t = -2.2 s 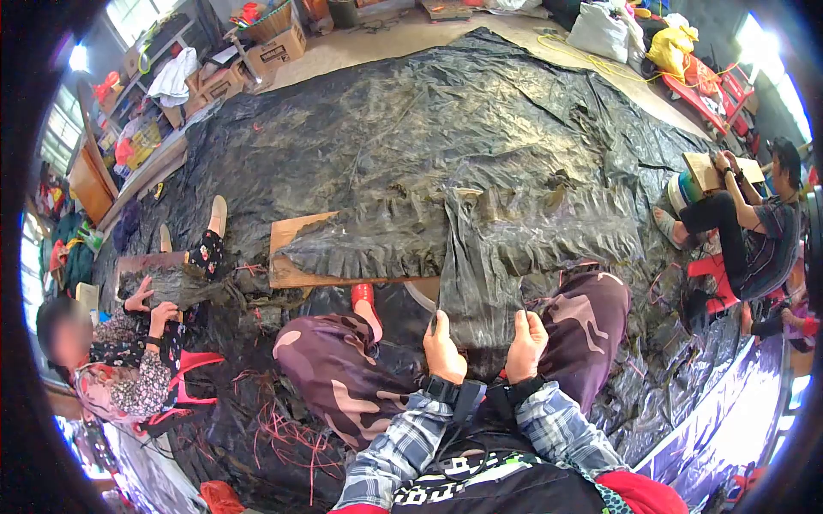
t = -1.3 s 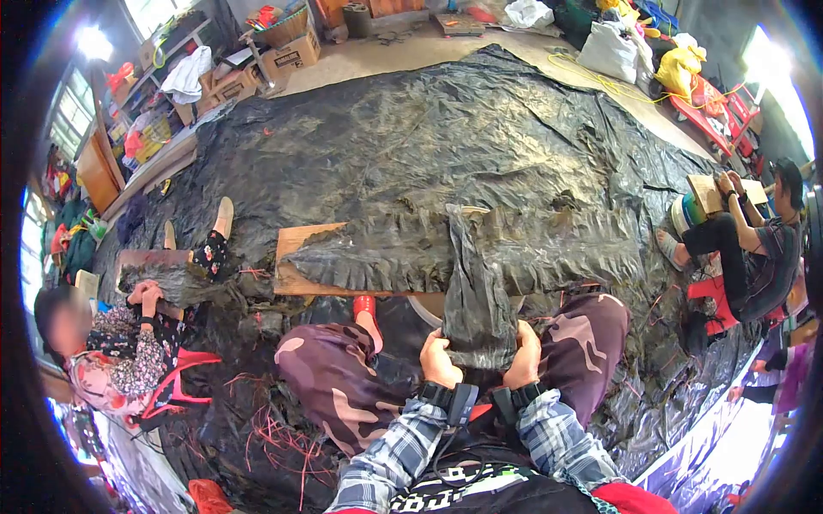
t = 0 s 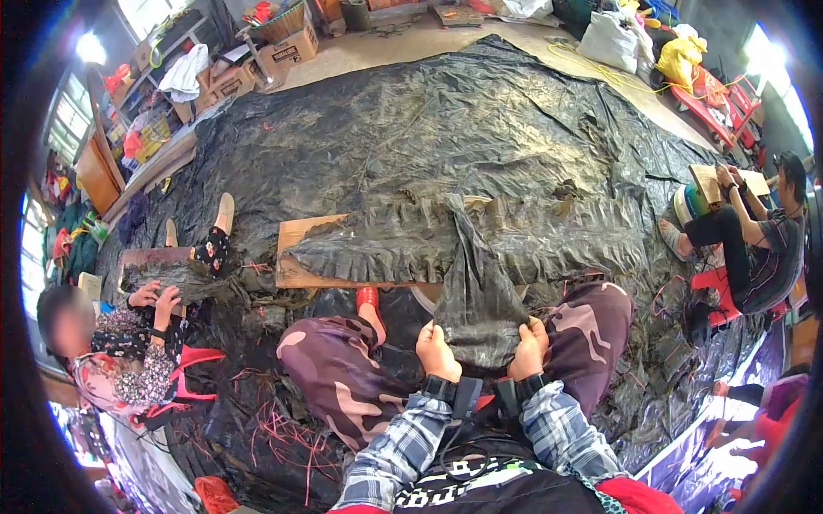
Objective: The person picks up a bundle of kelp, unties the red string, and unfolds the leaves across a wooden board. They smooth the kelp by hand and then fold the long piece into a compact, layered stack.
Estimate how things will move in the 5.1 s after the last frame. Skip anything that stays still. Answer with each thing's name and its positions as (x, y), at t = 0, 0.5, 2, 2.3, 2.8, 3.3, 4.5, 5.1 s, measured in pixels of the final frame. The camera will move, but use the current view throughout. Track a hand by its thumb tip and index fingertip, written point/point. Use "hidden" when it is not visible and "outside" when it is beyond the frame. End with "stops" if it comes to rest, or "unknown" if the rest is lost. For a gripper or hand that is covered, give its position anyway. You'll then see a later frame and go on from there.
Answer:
left hand: (437, 324)/(441, 318) (437, 320)/(447, 313) (435, 310)/(447, 305) (455, 309)/(455, 307) (438, 315)/(445, 311) (436, 314)/(445, 309) (442, 314)/(452, 313) (444, 320)/(449, 311)
right hand: (525, 323)/(522, 317) (530, 320)/(521, 315) (509, 309)/(494, 312) (518, 314)/(516, 313) (531, 315)/(523, 310) (526, 310)/(520, 313) (523, 311)/(513, 314) (524, 316)/(522, 311)

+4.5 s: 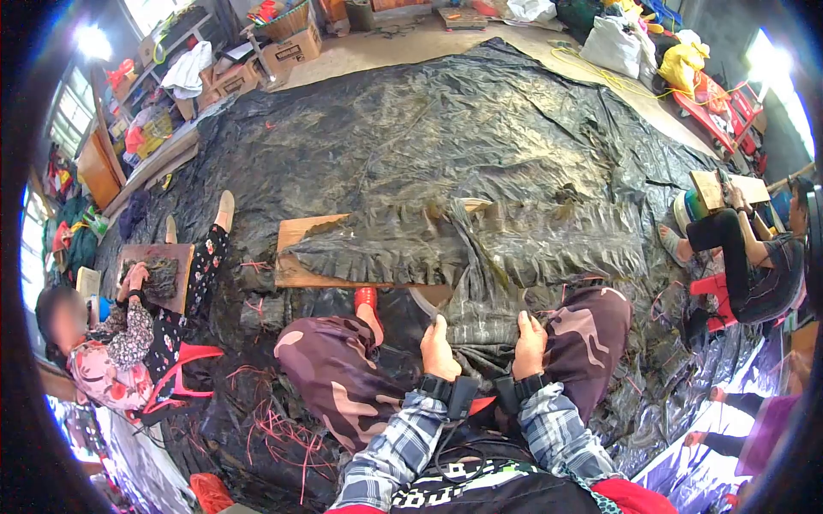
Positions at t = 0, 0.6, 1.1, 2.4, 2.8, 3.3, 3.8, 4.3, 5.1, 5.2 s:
right hand: (521, 314)/(511, 317) (523, 319)/(520, 314) (523, 310)/(512, 313) (517, 311)/(506, 316) (523, 311)/(515, 311) (529, 315)/(523, 310) (517, 313)/(510, 314) (527, 313)/(520, 315) (508, 316)/(507, 317) (501, 320)/(502, 322)

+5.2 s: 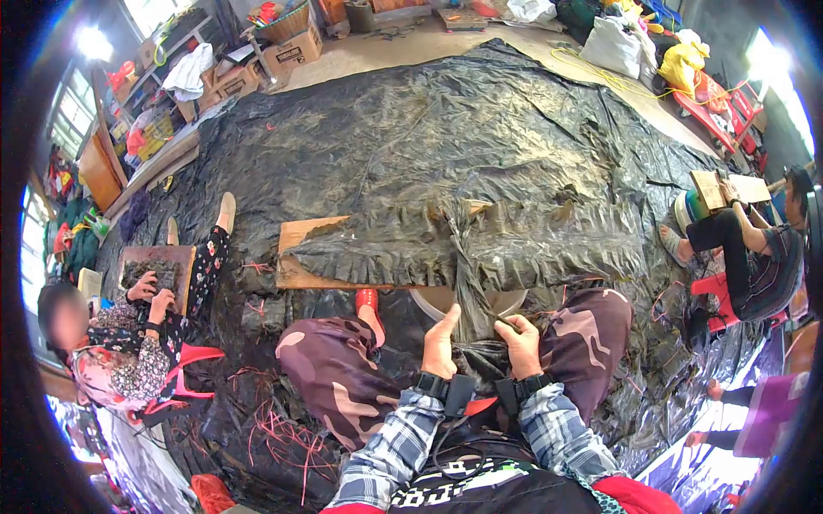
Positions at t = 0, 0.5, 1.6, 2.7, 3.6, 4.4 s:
left hand: (452, 308)/(462, 313) (441, 317)/(451, 319) (449, 310)/(456, 311) (447, 312)/(455, 315) (440, 320)/(445, 321) (454, 316)/(456, 319)
right hand: (501, 321)/(501, 323) (536, 313)/(524, 322) (506, 314)/(496, 325) (507, 317)/(501, 323) (529, 317)/(517, 317) (515, 315)/(510, 317)

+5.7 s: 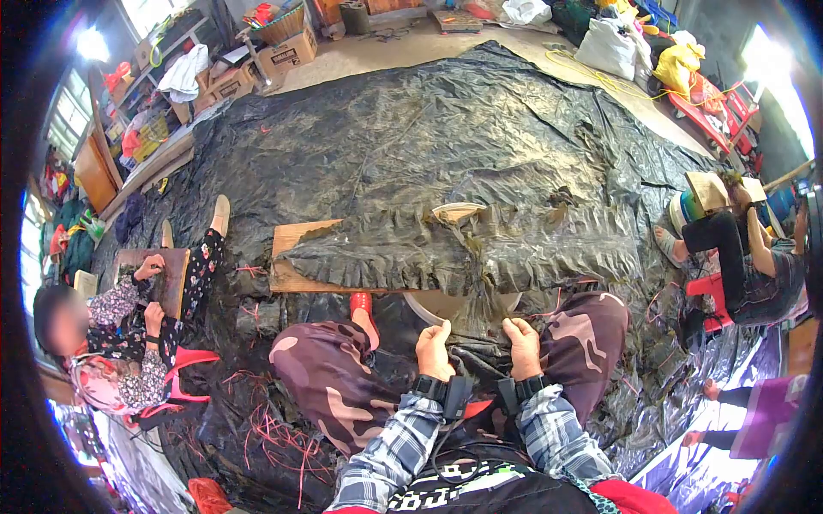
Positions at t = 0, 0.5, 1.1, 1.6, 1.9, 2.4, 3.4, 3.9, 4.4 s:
left hand: (443, 321)/(443, 327) (456, 320)/(463, 322) (447, 320)/(447, 323) (448, 316)/(456, 320) (455, 322)/(456, 323) (453, 323)/(450, 322) (451, 323)/(452, 323) (454, 315)/(464, 321) (461, 325)/(466, 326)
right hand: (507, 319)/(501, 321) (523, 318)/(515, 319) (519, 326)/(518, 321) (496, 327)/(491, 328) (507, 322)/(502, 325) (514, 325)/(511, 323) (504, 333)/(503, 326) stops

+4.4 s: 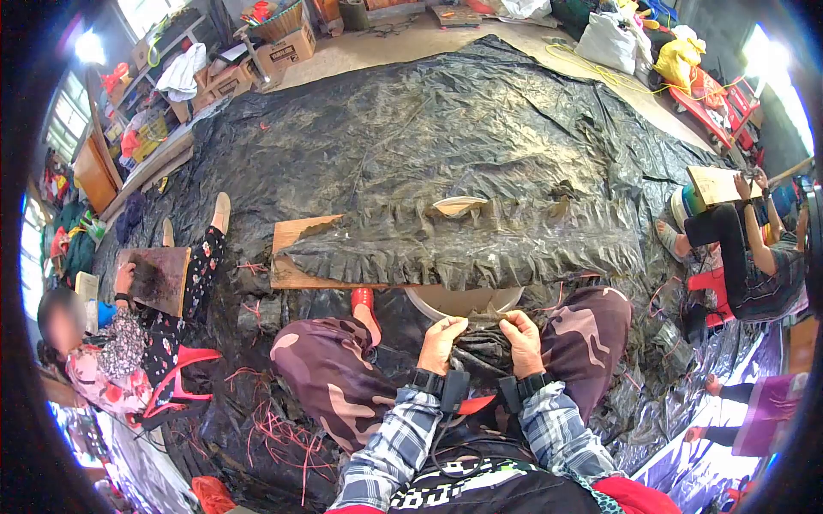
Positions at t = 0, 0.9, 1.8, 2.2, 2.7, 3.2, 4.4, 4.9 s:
left hand: (463, 320)/(468, 320) (466, 315)/(473, 320) (467, 318)/(467, 319) (470, 320)/(471, 320) (473, 327)/(466, 321) (472, 321)/(474, 319) (460, 313)/(456, 329) (455, 301)/(463, 297)
right hand: (501, 324)/(500, 319) (500, 324)/(500, 319) (504, 320)/(503, 318) (499, 322)/(499, 320) (495, 321)/(487, 321) (492, 329)/(496, 325) (471, 381)/(477, 344) (502, 328)/(492, 320)

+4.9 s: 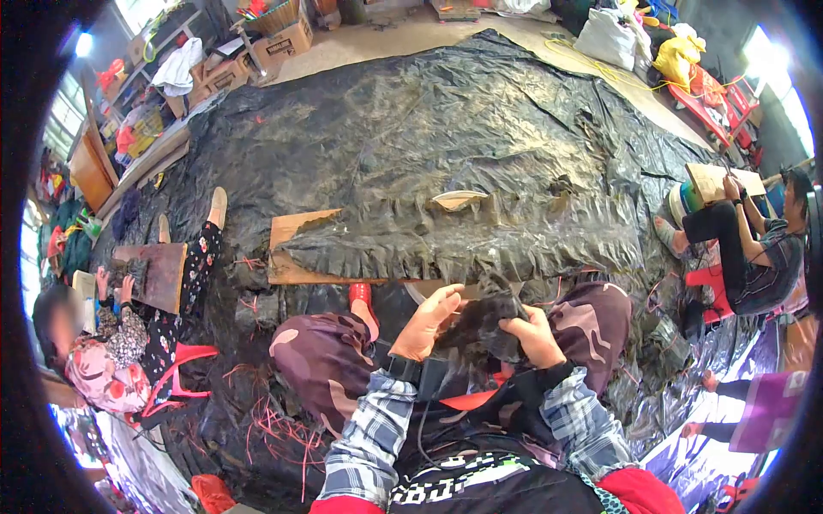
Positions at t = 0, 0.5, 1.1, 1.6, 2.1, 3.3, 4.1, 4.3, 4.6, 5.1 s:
long dark kelp leaf: (486, 326) (486, 285) (455, 234) (437, 235) (459, 235) (512, 238) (522, 239) (501, 229) (455, 236) (443, 237)
left hand: (457, 296)/(464, 293) (456, 271)/(453, 274) (408, 213)/(399, 212) (379, 216)/(372, 213) (433, 254)/(417, 215) unknown
right hand: (503, 323)/(494, 315) (507, 281)/(503, 269) (506, 223)/(506, 219) (492, 225)/(497, 223) (499, 225)/(500, 224) (625, 220)/(629, 216) (643, 236)/(661, 236) (637, 219)/(656, 209) (569, 222)/(574, 199) (512, 256)/(512, 238)

